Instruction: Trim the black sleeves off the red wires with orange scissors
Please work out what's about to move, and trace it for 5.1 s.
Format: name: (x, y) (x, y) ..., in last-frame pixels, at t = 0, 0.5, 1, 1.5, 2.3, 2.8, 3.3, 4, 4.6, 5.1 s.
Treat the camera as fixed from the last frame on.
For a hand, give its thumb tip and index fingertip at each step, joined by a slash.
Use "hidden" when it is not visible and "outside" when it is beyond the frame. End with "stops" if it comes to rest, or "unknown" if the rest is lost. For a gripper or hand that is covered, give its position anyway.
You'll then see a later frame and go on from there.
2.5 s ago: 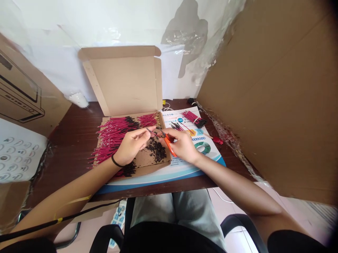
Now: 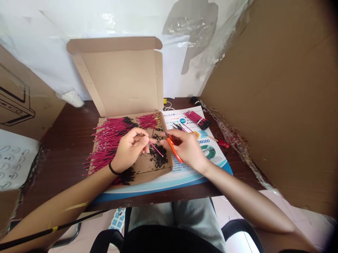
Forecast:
orange-handled cutters: (171, 144) (167, 148) (167, 147) (164, 150) stops
red wire with black sleeve: (156, 149) (153, 143) (148, 141) (149, 141) (150, 142) (149, 140) (150, 142) (150, 142) (150, 143) (150, 138)
left hand: (151, 137)/(148, 138) (155, 144)/(152, 144) (152, 142)/(154, 141) (151, 141)/(151, 141) (152, 143)/(151, 143) (151, 141)/(151, 142) (153, 142)/(150, 143) (152, 142)/(150, 143) (151, 142)/(148, 141) (139, 131)/(144, 138)
right hand: (161, 142)/(161, 139) (158, 150)/(156, 145) (162, 146)/(157, 138) (162, 145)/(159, 141) (162, 147)/(160, 144) (161, 145)/(159, 141) (161, 146)/(160, 143) (161, 146)/(160, 143) (160, 145)/(157, 139) (159, 150)/(153, 138)

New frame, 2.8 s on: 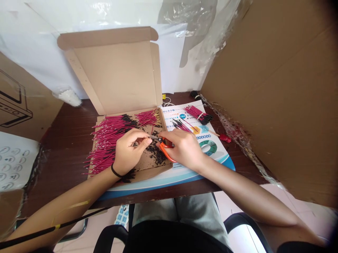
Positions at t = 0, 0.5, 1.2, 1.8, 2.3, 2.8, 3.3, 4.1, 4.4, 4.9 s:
orange-handled cutters: (163, 146) (163, 148) (162, 148) (163, 147) (164, 147) (181, 128) (176, 131) (174, 134) (171, 139) (165, 144)
red wire with black sleeve: hidden hidden hidden hidden hidden hidden hidden (131, 143) (149, 141) (149, 135)
left hand: (150, 138)/(149, 139) (151, 139)/(149, 139) (151, 139)/(149, 139) (150, 139)/(146, 137) (137, 128)/(142, 134) (132, 122)/(134, 128) (135, 149)/(130, 147) (135, 137)/(133, 139) (150, 139)/(150, 139) (150, 135)/(152, 136)
right hand: (160, 142)/(159, 137) (161, 143)/(159, 139) (160, 142)/(159, 139) (159, 142)/(156, 135) (159, 147)/(152, 135) (185, 123)/(180, 116) (178, 127)/(173, 119) (174, 132)/(168, 122) (169, 135)/(164, 125) (164, 141)/(158, 132)

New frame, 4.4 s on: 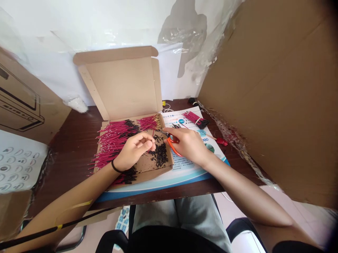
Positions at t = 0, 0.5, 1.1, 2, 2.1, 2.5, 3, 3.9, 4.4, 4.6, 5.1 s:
orange-handled cutters: (171, 142) (165, 147) (164, 149) (164, 148) (164, 149) (164, 150) (165, 148) (165, 148) (164, 151) (163, 151) (165, 149)
left hand: (151, 142)/(151, 142) (151, 138)/(153, 140) (154, 141)/(153, 142) (154, 141)/(154, 146) (154, 141)/(154, 146) (154, 143)/(154, 148) (154, 142)/(155, 145) (156, 144)/(152, 144) (155, 145)/(151, 144) (155, 145)/(151, 144) (152, 142)/(153, 142)
right hand: (169, 139)/(163, 129) (164, 144)/(158, 135) (161, 146)/(158, 140) (161, 145)/(160, 139) (161, 145)/(159, 139) (161, 146)/(159, 141) (162, 145)/(158, 138) (162, 145)/(159, 139) (160, 147)/(158, 142) (159, 148)/(158, 144) (160, 146)/(159, 141)

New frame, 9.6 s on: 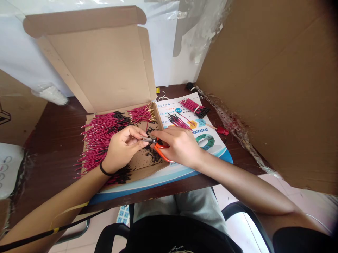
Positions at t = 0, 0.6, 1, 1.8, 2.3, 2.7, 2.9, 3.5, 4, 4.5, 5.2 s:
orange-handled cutters: (157, 147) (158, 145) (160, 142) (161, 141) (158, 150) (161, 147) (162, 145) (157, 149) (163, 139) (161, 143) (159, 145)
red wire with black sleeve: (145, 139) (145, 139) (145, 137) (147, 151) (144, 138) (136, 134) (140, 132) (143, 139) (140, 133) (142, 136) (143, 137)
left hand: (149, 141)/(140, 141) (149, 142)/(141, 141) (147, 139)/(144, 138) (145, 136)/(144, 136) (141, 132)/(140, 133) (125, 125)/(134, 148) (140, 133)/(143, 128) (144, 138)/(145, 138) (137, 134)/(139, 131) (145, 138)/(145, 135) (145, 138)/(145, 136)
right hand: (155, 142)/(152, 136) (157, 140)/(154, 136) (159, 137)/(159, 134) (158, 137)/(156, 131) (154, 144)/(148, 140) (159, 141)/(151, 137) (158, 140)/(151, 135) (156, 144)/(151, 142) (157, 137)/(154, 125) (155, 140)/(151, 128) (155, 140)/(153, 134)

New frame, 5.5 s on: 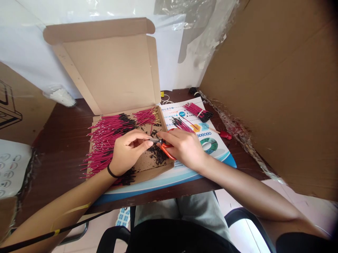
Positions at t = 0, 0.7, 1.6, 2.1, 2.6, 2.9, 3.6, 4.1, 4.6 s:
orange-handled cutters: (164, 147) (164, 146) (164, 145) (165, 147) (172, 141) (184, 123) (174, 133) (172, 137) (172, 138)
left hand: (151, 141)/(150, 140) (151, 141)/(149, 139) (152, 141)/(150, 140) (141, 132)/(136, 131) (114, 113)/(126, 124) (126, 118)/(130, 132) (136, 145)/(135, 147) (138, 145)/(136, 147) (138, 140)/(136, 143)
right hand: (162, 142)/(159, 137) (160, 141)/(157, 133) (163, 141)/(160, 136) (156, 146)/(152, 132) (162, 140)/(160, 135) (185, 121)/(181, 117) (176, 130)/(175, 127) (171, 134)/(170, 132) (173, 135)/(170, 133)

